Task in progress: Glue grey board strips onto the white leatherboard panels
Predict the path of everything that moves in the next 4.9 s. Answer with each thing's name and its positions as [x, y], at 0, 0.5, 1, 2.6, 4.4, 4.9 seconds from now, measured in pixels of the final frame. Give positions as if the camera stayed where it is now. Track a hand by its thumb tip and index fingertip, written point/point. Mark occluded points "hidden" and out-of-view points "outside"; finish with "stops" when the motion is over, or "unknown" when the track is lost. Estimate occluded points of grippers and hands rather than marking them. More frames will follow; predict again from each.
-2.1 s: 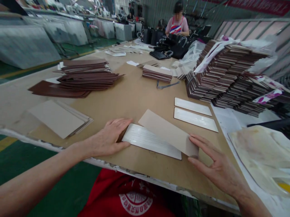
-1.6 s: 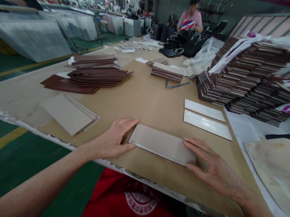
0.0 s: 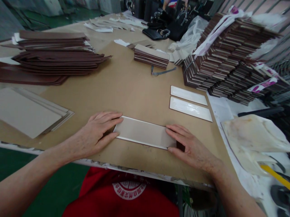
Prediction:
grey board strip: [145, 132] [144, 132] [143, 132] [153, 88] [154, 50] [154, 50]
left hand: [118, 133]/[125, 121] [117, 133]/[124, 121] [118, 134]/[129, 130] [106, 85]/[128, 83] [33, 116]/[61, 101] [7, 123]/[51, 108]
right hand: [171, 147]/[163, 130] [171, 149]/[164, 132] [158, 155]/[156, 134] [187, 96]/[177, 90] unknown

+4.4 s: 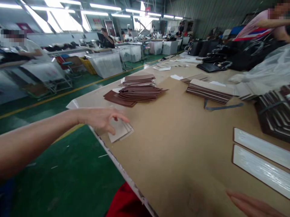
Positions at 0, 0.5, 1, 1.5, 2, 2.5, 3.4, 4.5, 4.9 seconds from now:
grey board strip: [116, 129] [114, 127] [121, 123] [185, 164] outside outside [227, 198] [212, 194] [212, 193]
white leatherboard panel: [262, 170] [262, 170] [262, 170] [262, 170] [262, 170] [281, 185] [207, 201] [210, 195] [209, 195]
left hand: [118, 130]/[131, 122] [106, 130]/[124, 125] [121, 130]/[133, 119] [212, 213]/[234, 207] [243, 165]/[244, 143] [239, 170]/[243, 151] [172, 175]/[181, 150] [175, 173]/[183, 153] [175, 174]/[183, 153]

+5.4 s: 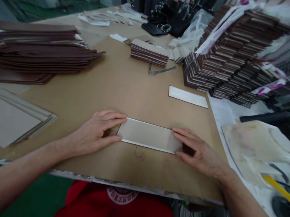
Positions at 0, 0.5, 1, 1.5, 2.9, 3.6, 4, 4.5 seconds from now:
grey board strip: [150, 135] [150, 135] [149, 135] [150, 135] [153, 111] [153, 46] [155, 45] [152, 45]
white leatherboard panel: [149, 137] [151, 136] [150, 136] [151, 137] [154, 113] hidden hidden hidden
left hand: [121, 137]/[128, 121] [121, 136]/[127, 122] [120, 137]/[128, 129] [124, 146]/[132, 132] [94, 101]/[120, 99] [141, 49]/[140, 44] [138, 49]/[146, 37] [177, 98]/[180, 87]
right hand: [179, 150]/[172, 134] [179, 153]/[172, 136] [170, 158]/[168, 138] [174, 161]/[173, 140] [194, 122]/[179, 113] [173, 53]/[169, 52] [176, 56]/[171, 47] [225, 106]/[218, 95]

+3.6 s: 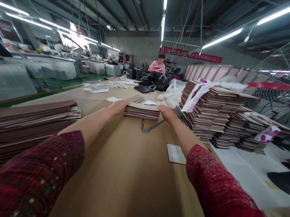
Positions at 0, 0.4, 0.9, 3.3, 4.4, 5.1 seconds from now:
white leatherboard panel: [179, 154] [179, 154] [192, 156] hidden outside outside
left hand: [132, 109]/[131, 105] [129, 111]/[135, 101] [178, 162]/[176, 143] unknown
right hand: [161, 110]/[157, 109] [164, 114]/[159, 107] [256, 205]/[236, 183] unknown

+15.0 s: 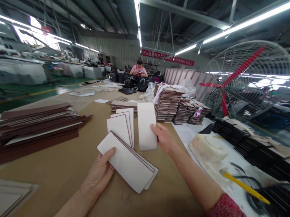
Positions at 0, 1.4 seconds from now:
bunch of white leatherboard panels: [127, 152] [120, 156]
white leatherboard panel: [147, 126] [174, 133]
left hand: [117, 148]/[115, 141] [110, 149]/[113, 140]
right hand: [152, 124]/[147, 126] [154, 119]/[150, 120]

